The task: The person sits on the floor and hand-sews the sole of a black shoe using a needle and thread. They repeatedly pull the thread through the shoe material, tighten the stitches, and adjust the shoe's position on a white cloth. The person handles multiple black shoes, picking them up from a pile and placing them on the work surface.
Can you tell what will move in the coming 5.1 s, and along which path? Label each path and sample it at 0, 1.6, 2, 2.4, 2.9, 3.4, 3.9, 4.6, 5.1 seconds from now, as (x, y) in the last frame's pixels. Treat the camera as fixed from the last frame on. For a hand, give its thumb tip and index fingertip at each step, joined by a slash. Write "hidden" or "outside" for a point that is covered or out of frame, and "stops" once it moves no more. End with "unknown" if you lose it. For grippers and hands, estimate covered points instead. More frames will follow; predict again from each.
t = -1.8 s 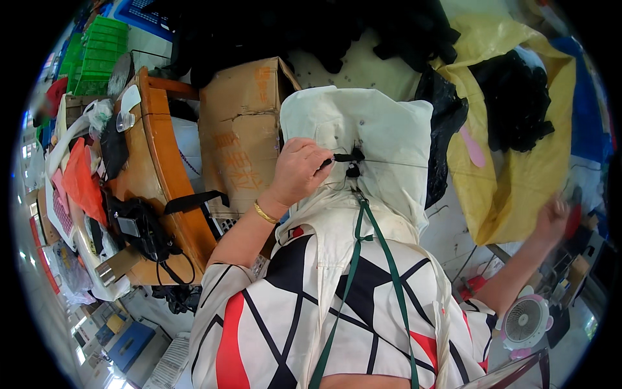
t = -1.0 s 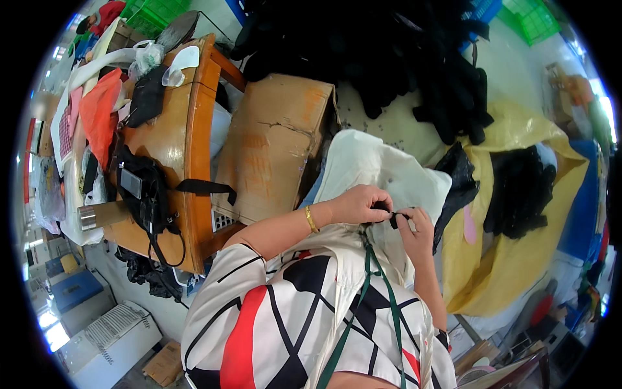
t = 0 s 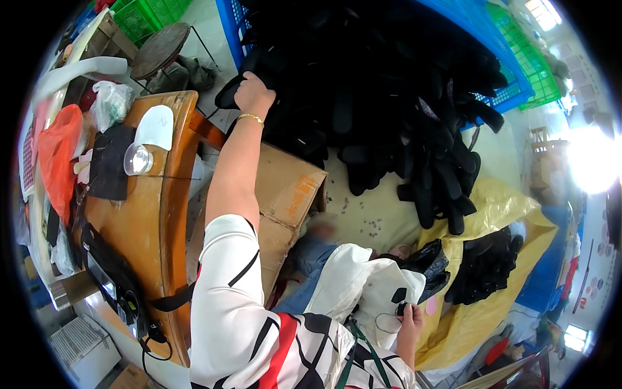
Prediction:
black cloth shoe: hidden (283, 241) (283, 241) (283, 241) (283, 241) (283, 241) (283, 241) (296, 272) (312, 283)
black cloth shoe: (243, 85) (216, 222) stops
bunch of black shoes: (287, 115) (272, 105) (276, 109) (276, 114) (282, 146) (276, 203) (280, 207) (295, 218) (295, 218)
small black bow: (400, 309) (403, 307) (405, 312) (406, 306) (403, 305) (399, 302) (396, 301) (390, 310) (365, 317)
needle with black thread: hidden hidden hidden hidden hidden hidden hidden (387, 320) (365, 327)
left hand: (270, 93)/(247, 77) (260, 70)/(240, 75) (266, 75)/(245, 76) (260, 84)/(247, 85) (264, 115)/(252, 110) (269, 179)/(238, 174) (256, 178)/(242, 168) (291, 312)/(302, 301) (318, 319)/(323, 311)
right hand: (410, 305)/(406, 306) (409, 296)/(408, 293) (411, 296)/(410, 295) (411, 294)/(411, 293) (411, 300)/(407, 303) (406, 300)/(403, 301) (402, 300)/(402, 300) (400, 309)/(395, 306) (376, 319)/(371, 314)

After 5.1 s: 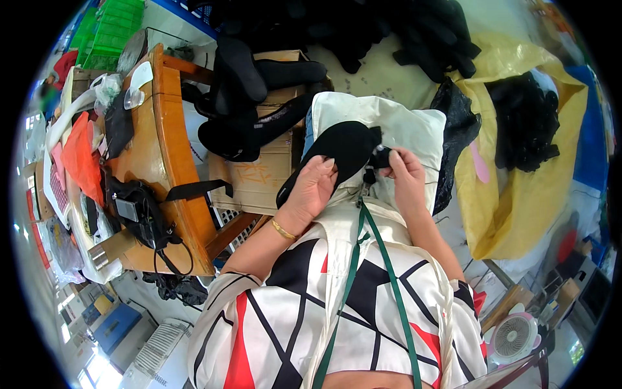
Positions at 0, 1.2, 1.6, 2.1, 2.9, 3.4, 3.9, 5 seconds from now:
black cloth shoe: (328, 156) (325, 158) (326, 157) (327, 158) (326, 156) (324, 163) (322, 162) (375, 154)
small black bow: (380, 156) (344, 168) (344, 170) (345, 171) (341, 171) hidden hidden hidden
needle with black thread: (385, 169) (347, 158) (347, 160) (348, 164) (346, 164) (345, 151) (365, 155) (553, 272)
left hand: (322, 166)/(325, 156) (339, 154)/(344, 154) (339, 156)/(341, 157) (341, 159)/(343, 159) (337, 156)/(338, 159) (344, 166)/(349, 159) (358, 165)/(361, 163) (380, 188)/(382, 176)
right hand: (393, 154)/(386, 151) (356, 169)/(354, 164) (356, 171)/(353, 167) (355, 170)/(354, 169) (351, 173)/(350, 168) (355, 155)/(358, 150) (372, 148)/(371, 153) (551, 267)/(549, 270)

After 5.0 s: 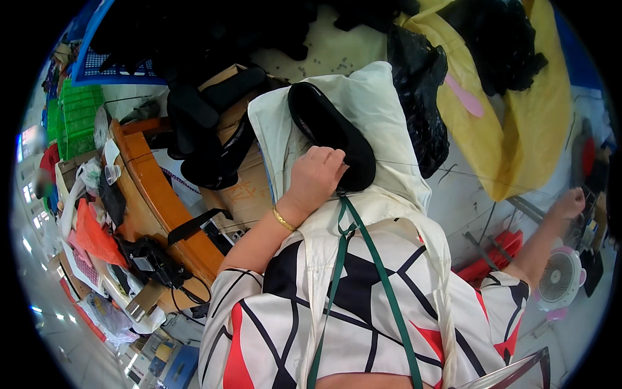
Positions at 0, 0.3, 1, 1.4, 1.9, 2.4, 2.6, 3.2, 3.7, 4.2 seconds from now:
small black bow: hidden (322, 158) (348, 167) (317, 160) (338, 173) (319, 162) (315, 162) (327, 167) stops
needle with black thread: (580, 193) (467, 126) (358, 159) (354, 155) (347, 176) (335, 168) (335, 138) (336, 160) stops
left hand: (345, 167)/(340, 155) (337, 156)/(331, 158) (352, 177)/(338, 172) (328, 159)/(318, 151) (343, 179)/(336, 169) (331, 163)/(323, 154) (326, 159)/(325, 158) stops
right hand: (577, 187)/(576, 191) (465, 127)/(464, 121) (360, 162)/(359, 160) (361, 164)/(361, 163) (354, 185)/(352, 180) (349, 175)/(347, 171) (346, 145)/(345, 142) (348, 166)/(347, 164) stops

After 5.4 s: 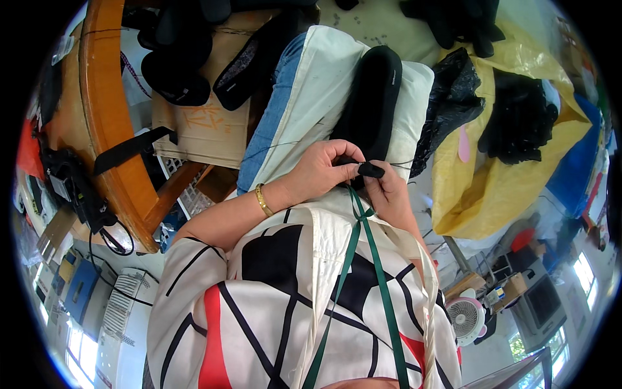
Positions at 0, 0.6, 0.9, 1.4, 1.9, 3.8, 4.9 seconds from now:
black cloth shoe: (369, 109) (369, 109) (369, 109) (369, 109) (351, 114) (348, 122) (348, 119)
small black bow: (365, 168) (367, 170) (367, 174) (358, 169) (343, 169) (324, 182) (329, 177)
needle with black thread: hidden hidden hidden (389, 138) (347, 151) (538, 209) (336, 169)
left hand: (359, 168)/(362, 163) (359, 170)/(363, 163) (360, 174)/(364, 166) (358, 177)/(359, 167) (345, 176)/(340, 165) (311, 181)/(330, 177) (305, 184)/(326, 179)
right hand: (367, 175)/(367, 166) (367, 177)/(367, 168) (365, 176)/(368, 170) (391, 153)/(388, 139) (351, 156)/(354, 154) (527, 199)/(529, 191) (350, 178)/(344, 170)

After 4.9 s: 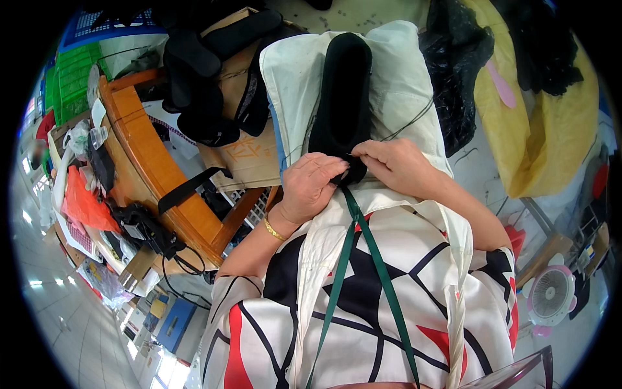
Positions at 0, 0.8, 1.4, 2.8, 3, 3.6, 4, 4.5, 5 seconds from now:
needle with black thread: (352, 155) (349, 156) (338, 153) hidden (566, 64) (353, 161) (352, 161) (349, 157) (340, 155)
left hand: (331, 178)/(343, 167) (331, 178)/(341, 167) (333, 179)/(344, 165) (335, 164)/(341, 158) (335, 164)/(341, 158) (326, 167)/(337, 162) (326, 166)/(337, 161) (330, 168)/(336, 163) (332, 173)/(338, 162)
right hand: (368, 159)/(360, 153) (367, 160)/(358, 154) (349, 154)/(351, 145) unknown

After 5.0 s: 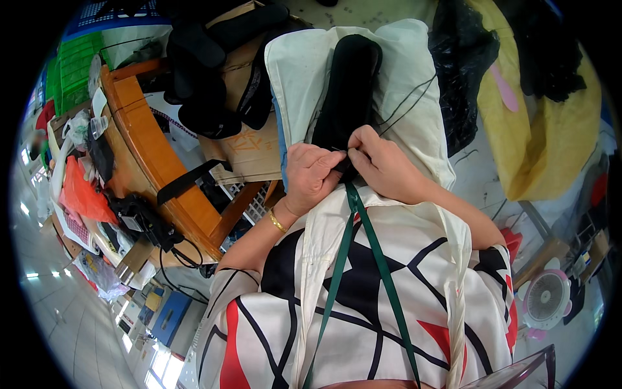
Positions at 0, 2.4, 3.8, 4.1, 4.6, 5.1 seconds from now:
black cloth shoe: (349, 103) (310, 76) (314, 113) stops
small black bow: (345, 159) hidden (306, 95) (301, 91) (294, 91) (289, 92)
needle with black thread: (343, 150) hidden (311, 71) (336, 96) (332, 52) (377, 76)
left hand: (335, 168)/(342, 157) (261, 113)/(253, 94) (302, 107)/(289, 101) (292, 92)/(289, 100) (285, 85)/(288, 105) (279, 87)/(284, 110)

